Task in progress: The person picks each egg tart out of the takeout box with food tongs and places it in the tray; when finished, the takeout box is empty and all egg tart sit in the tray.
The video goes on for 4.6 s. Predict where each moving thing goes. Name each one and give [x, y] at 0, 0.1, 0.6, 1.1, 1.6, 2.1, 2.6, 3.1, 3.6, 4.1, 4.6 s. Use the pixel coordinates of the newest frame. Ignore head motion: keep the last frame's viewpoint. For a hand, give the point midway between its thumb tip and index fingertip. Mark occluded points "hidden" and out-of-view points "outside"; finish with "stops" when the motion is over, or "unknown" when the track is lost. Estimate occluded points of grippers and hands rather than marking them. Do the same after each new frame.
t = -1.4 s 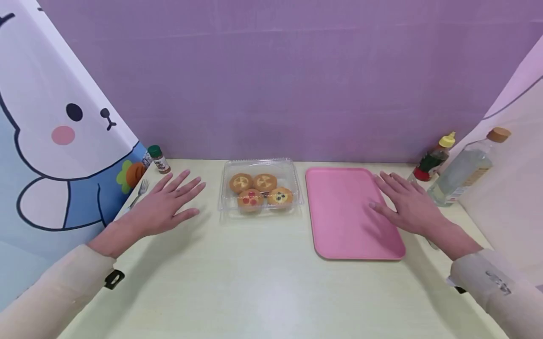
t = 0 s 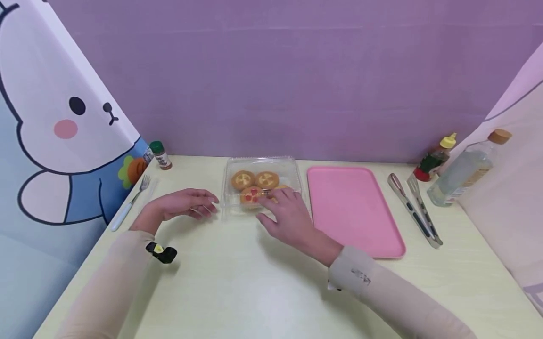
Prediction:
left hand: [212, 202] [213, 203] [218, 205] [219, 206] [221, 204] stops
right hand: [255, 208] [250, 209] [226, 209] [222, 207] [225, 205] stops

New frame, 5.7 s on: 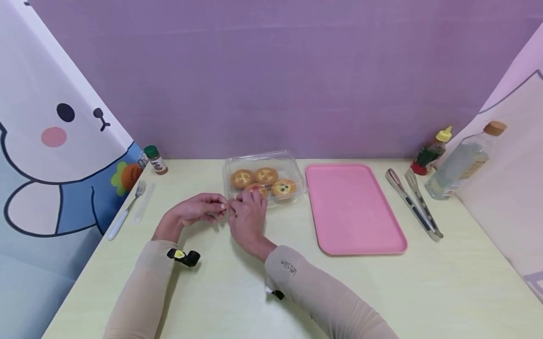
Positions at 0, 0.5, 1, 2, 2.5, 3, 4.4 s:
clear plastic takeout box: [263, 180] [264, 180] [265, 179] [269, 179] [273, 175] [274, 173] [272, 166]
right hand: [225, 201] [222, 187] [224, 182] [221, 150] [222, 136] [229, 127] [247, 108]

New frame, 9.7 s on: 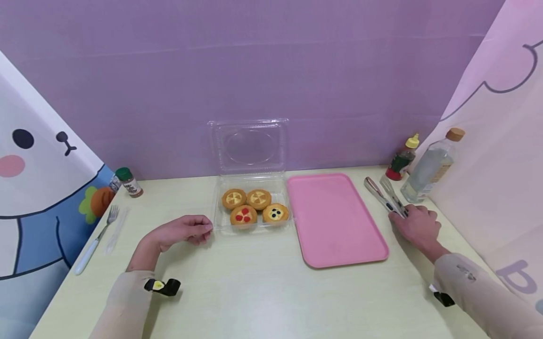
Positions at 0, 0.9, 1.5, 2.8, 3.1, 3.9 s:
metal food tongs: [391, 203] [377, 187] [367, 184] [316, 190] [302, 192] [275, 192]
right hand: [398, 213] [379, 194] [368, 189] [319, 194] [305, 197] [281, 196]

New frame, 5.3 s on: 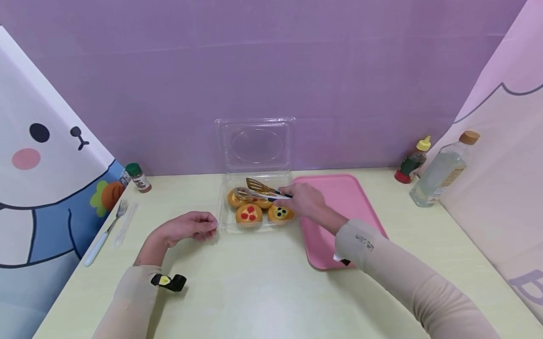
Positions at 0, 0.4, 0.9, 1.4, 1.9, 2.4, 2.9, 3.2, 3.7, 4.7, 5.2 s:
metal food tongs: [270, 193] [268, 194] [267, 195] [266, 195] [263, 196] [263, 194] [267, 190] [271, 188] [281, 185] [331, 178] [343, 181]
egg tart with yellow topping: [238, 198] [238, 198] [238, 198] [238, 198] [238, 198] [238, 195] [239, 189] [241, 187] [249, 181] [298, 172] [310, 189]
right hand: [274, 196] [273, 197] [272, 199] [269, 199] [268, 201] [268, 199] [272, 194] [275, 194] [286, 190] [337, 185] [350, 189]

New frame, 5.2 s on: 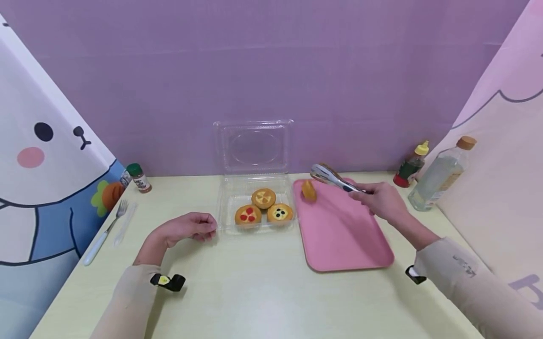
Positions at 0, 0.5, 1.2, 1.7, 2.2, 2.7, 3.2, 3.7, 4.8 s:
metal food tongs: [342, 184] [341, 190] [341, 184] [329, 182] [310, 187] [296, 193] [290, 193] [288, 195] [285, 196]
right hand: [349, 192] [350, 200] [350, 192] [338, 187] [318, 191] [304, 198] [296, 198] [295, 199] [293, 202]

